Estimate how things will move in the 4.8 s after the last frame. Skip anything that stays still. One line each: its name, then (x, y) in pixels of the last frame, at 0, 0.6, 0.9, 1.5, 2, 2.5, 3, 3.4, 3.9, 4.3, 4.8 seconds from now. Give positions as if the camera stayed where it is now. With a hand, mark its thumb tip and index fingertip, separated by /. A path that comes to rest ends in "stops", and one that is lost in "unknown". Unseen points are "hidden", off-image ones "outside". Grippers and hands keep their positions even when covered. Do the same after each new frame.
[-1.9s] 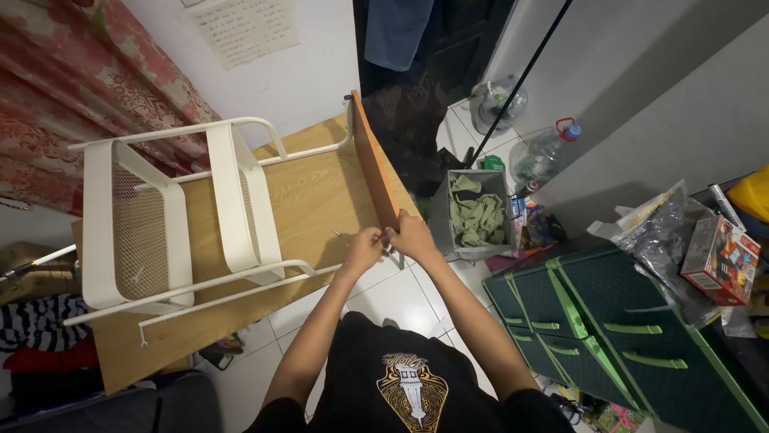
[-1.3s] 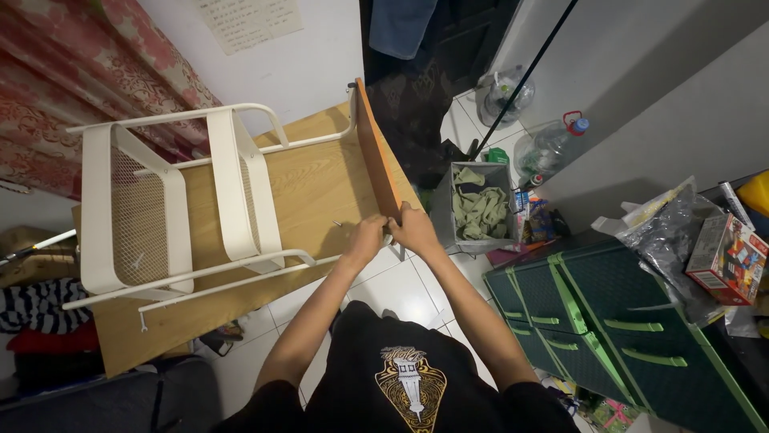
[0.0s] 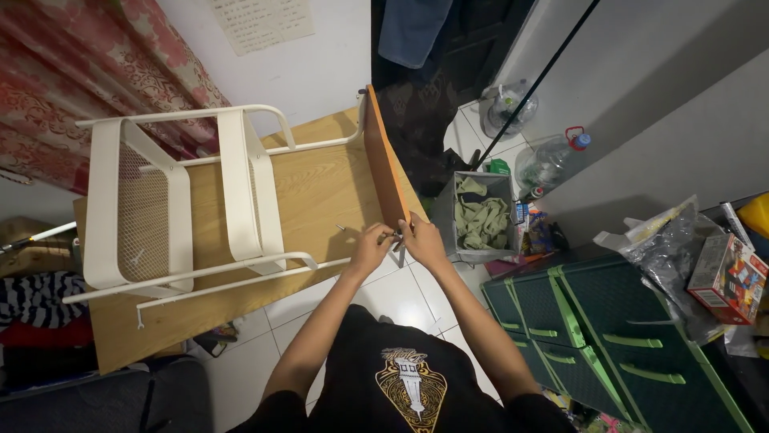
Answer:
small silver screw: (341, 227) (341, 227) (341, 227) (341, 227) (341, 227) (347, 236) (373, 248) (380, 248) stops
left hand: (392, 238)/(391, 234) (391, 238)/(389, 232) (393, 235)/(389, 232) (393, 239)/(390, 232) (345, 255)/(344, 250) (346, 234)/(343, 229) (372, 245)/(372, 239) (379, 242)/(381, 238) (385, 243)/(383, 240) (387, 248)/(385, 246) (385, 248)/(383, 246)
right hand: (401, 222)/(407, 217) (403, 217)/(405, 223) (402, 215)/(407, 226) (407, 214)/(409, 216) (424, 236)/(427, 228) (406, 259)/(408, 249) (409, 260)/(412, 247) (410, 259)/(413, 247) (395, 253)/(399, 239) (393, 248)/(395, 242) (393, 247)/(395, 244)

